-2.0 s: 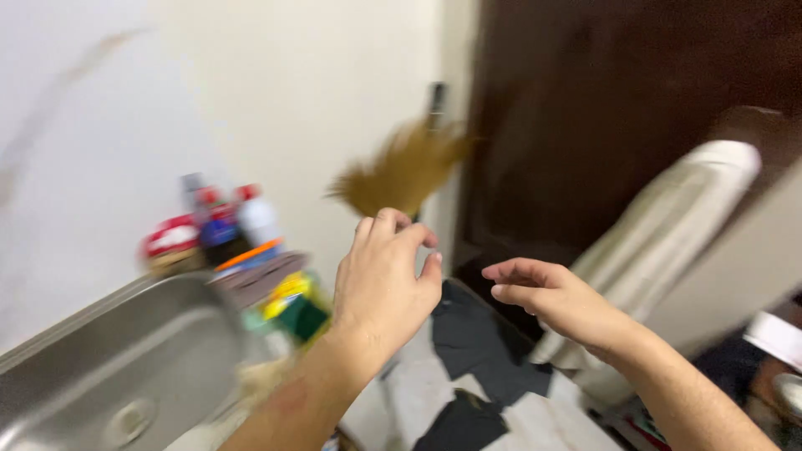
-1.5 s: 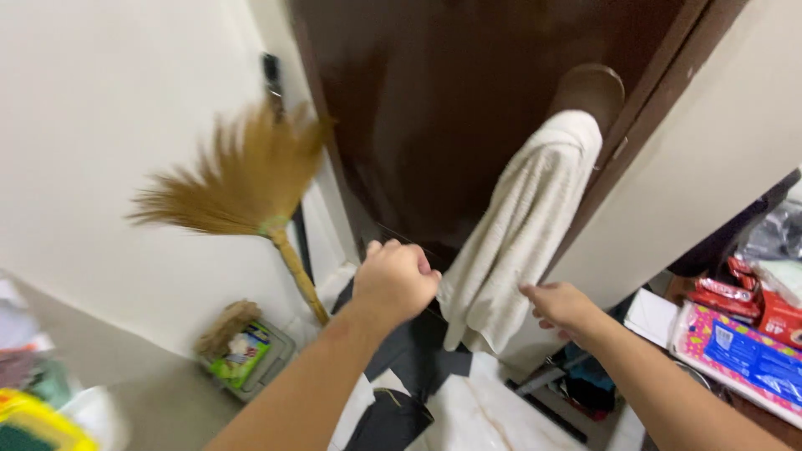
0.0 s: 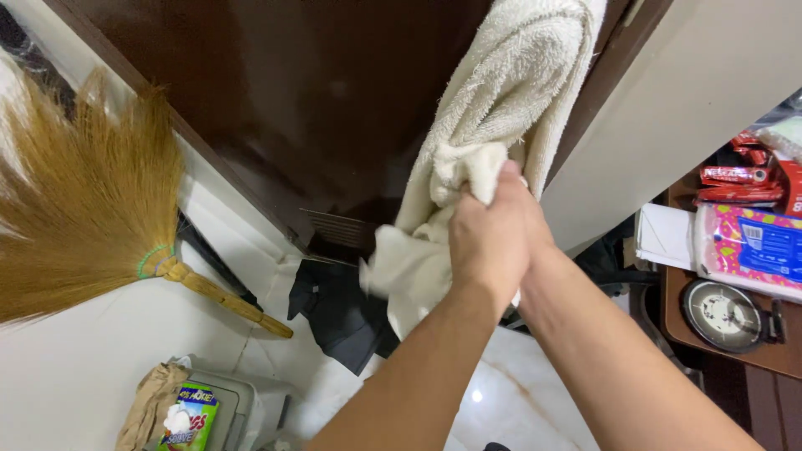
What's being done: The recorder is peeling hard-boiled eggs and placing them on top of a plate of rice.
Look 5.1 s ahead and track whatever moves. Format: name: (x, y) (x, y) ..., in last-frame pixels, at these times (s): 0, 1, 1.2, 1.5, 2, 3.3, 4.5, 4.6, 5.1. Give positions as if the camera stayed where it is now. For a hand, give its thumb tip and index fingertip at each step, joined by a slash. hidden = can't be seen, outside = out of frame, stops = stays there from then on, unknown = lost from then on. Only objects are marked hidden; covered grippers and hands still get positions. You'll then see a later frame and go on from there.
white towel: (482, 144) (528, 118) (559, 108) (617, 114) (666, 122) hidden hidden hidden hidden
left hand: (515, 160)/(487, 173) (521, 203)/(526, 206) (492, 178)/(495, 187) (536, 182)/(503, 179) (779, 336)/(731, 325) outside outside outside outside
right hand: (502, 181)/(472, 188) (479, 249)/(486, 240) (520, 242)/(516, 243) (656, 240)/(666, 187) outside unknown

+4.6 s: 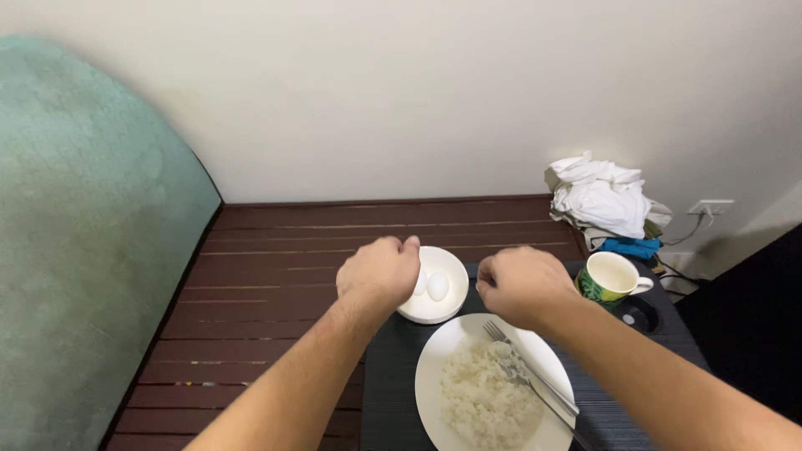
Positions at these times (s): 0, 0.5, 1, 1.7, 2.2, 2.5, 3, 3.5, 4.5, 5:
white hard-boiled egg: (421, 282) (421, 282) (421, 282) (421, 282) (421, 282) (421, 282) (422, 247) (427, 233) (415, 205) (427, 185)
left hand: (411, 240)/(400, 260) (414, 220)/(405, 238) (417, 204)/(407, 215) (414, 223)/(408, 224) (413, 228)/(404, 215) (411, 228)/(403, 220) (397, 238)/(401, 226) (399, 242)/(385, 228) stops
right hand: (486, 292)/(490, 292) (485, 262)/(487, 261) (468, 237)/(467, 236) (462, 229)/(466, 229) (454, 233)/(454, 224) (456, 248)/(455, 239) (434, 252)/(445, 232) (441, 242)/(429, 209) (428, 205)/(426, 165) (433, 199)/(436, 162)

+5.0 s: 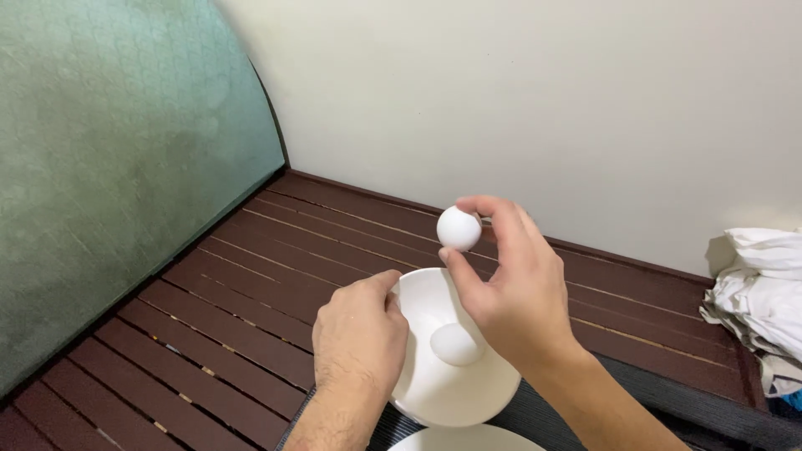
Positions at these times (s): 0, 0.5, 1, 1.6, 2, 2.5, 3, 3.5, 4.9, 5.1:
white hard-boiled egg: (459, 228) (463, 239) (457, 275) (435, 263) (441, 269) (438, 275) (434, 280) (430, 281) (423, 277) (425, 283)
left hand: (389, 294)/(395, 271) (386, 295)/(392, 278) (401, 240)/(394, 250) (440, 247)/(430, 249) (440, 249)/(430, 249) (436, 252)/(437, 261) (434, 259)/(432, 264) (435, 264)/(417, 254) (428, 251)/(408, 247) (426, 253)/(408, 251)
right hand: (447, 253)/(462, 206) (451, 261)/(461, 214) (444, 289)/(448, 247) (429, 279)/(434, 254) (449, 282)/(451, 256) (451, 281)/(442, 253) (445, 288)/(433, 256) (451, 278)/(442, 270) (441, 288)/(434, 263) (443, 287)/(438, 258)

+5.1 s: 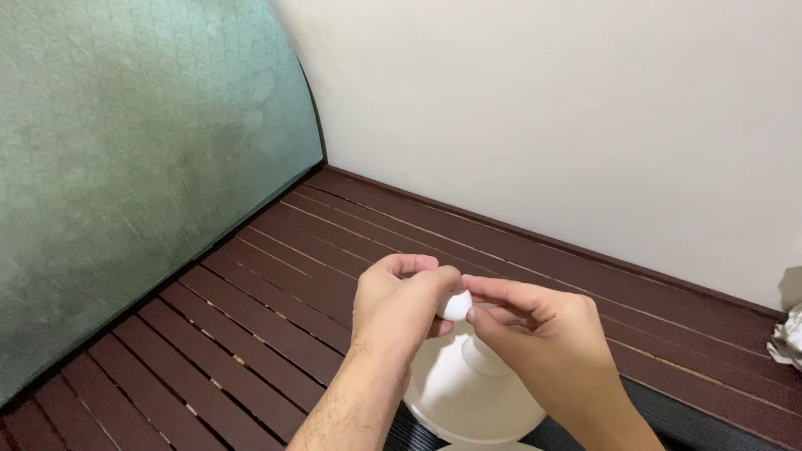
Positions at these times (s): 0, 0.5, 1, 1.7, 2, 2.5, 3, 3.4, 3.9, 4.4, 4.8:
white hard-boiled egg: (454, 301) (448, 296) (446, 292) (446, 285) stops
left hand: (457, 273)/(438, 269) (452, 266)/(438, 268) (446, 261)/(436, 267) (445, 260)/(438, 267) (445, 260)/(435, 267) (447, 260)/(437, 267) (448, 260)/(439, 266) (452, 259)/(437, 264) (444, 263)/(439, 261) (445, 265)/(445, 262) (460, 252)/(444, 257)
right hand: (473, 308)/(469, 277) (466, 307)/(463, 275) (471, 299)/(465, 269) (472, 292)/(462, 268) (474, 283)/(463, 264) (472, 283)/(459, 266) (477, 278)/(464, 265) (481, 276)/(467, 266) (477, 280)/(467, 284) (469, 289)/(458, 286) (472, 281)/(463, 267)

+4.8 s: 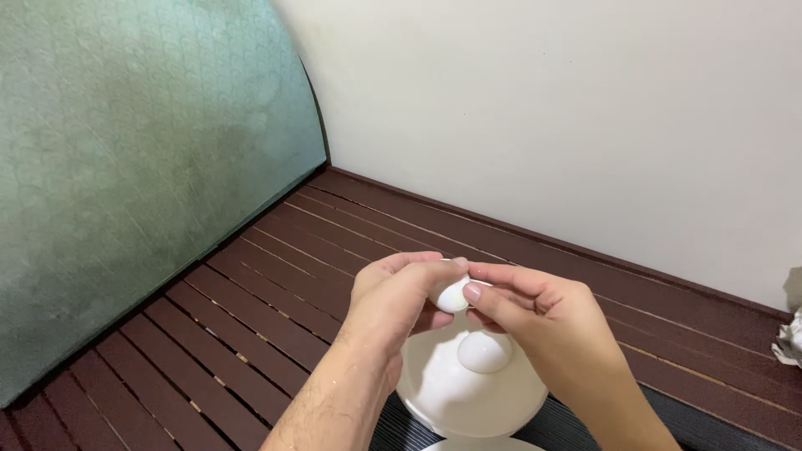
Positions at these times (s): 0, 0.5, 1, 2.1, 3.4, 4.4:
left hand: (459, 256)/(443, 261) (464, 261)/(450, 265) (468, 256)/(447, 266) (474, 253)/(462, 272) (473, 266)/(458, 265) (466, 273)/(455, 265)
right hand: (471, 285)/(463, 271) (473, 291)/(468, 269) (484, 285)/(470, 261) (480, 271)/(473, 268) (484, 271)/(475, 270) (494, 276)/(470, 278)

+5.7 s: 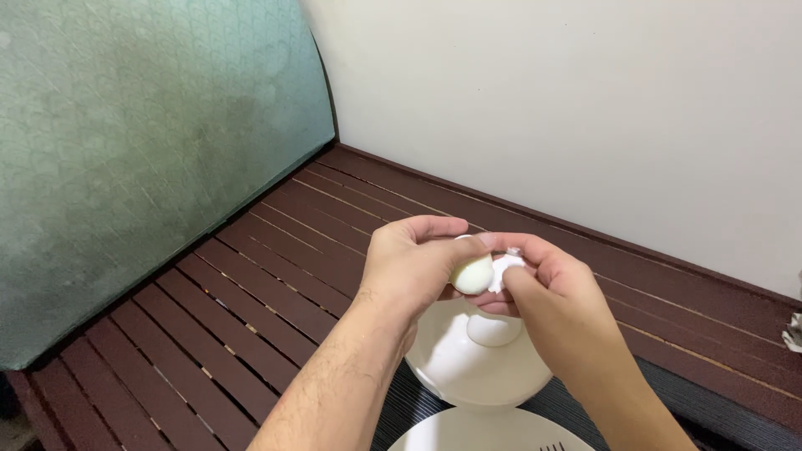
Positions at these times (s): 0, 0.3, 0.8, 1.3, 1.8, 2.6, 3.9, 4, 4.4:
white hard-boiled egg: (471, 268) (465, 255) (466, 255) (467, 255) (466, 254) (479, 260) (483, 265) (484, 264) (469, 251)
left hand: (487, 239)/(467, 232) (471, 221)/(465, 228) (478, 226)/(462, 219) (479, 237)/(465, 220) (468, 231)/(457, 221) (472, 230)/(472, 230) (477, 235)/(481, 237) (477, 235)/(479, 236) (459, 227)/(462, 217)
right hand: (507, 266)/(479, 248) (505, 272)/(482, 256) (485, 252)/(470, 256) (494, 261)/(475, 255) (494, 259)/(474, 244) (500, 244)/(482, 235) (508, 243)/(478, 253) (510, 243)/(480, 252) (491, 264)/(477, 278)

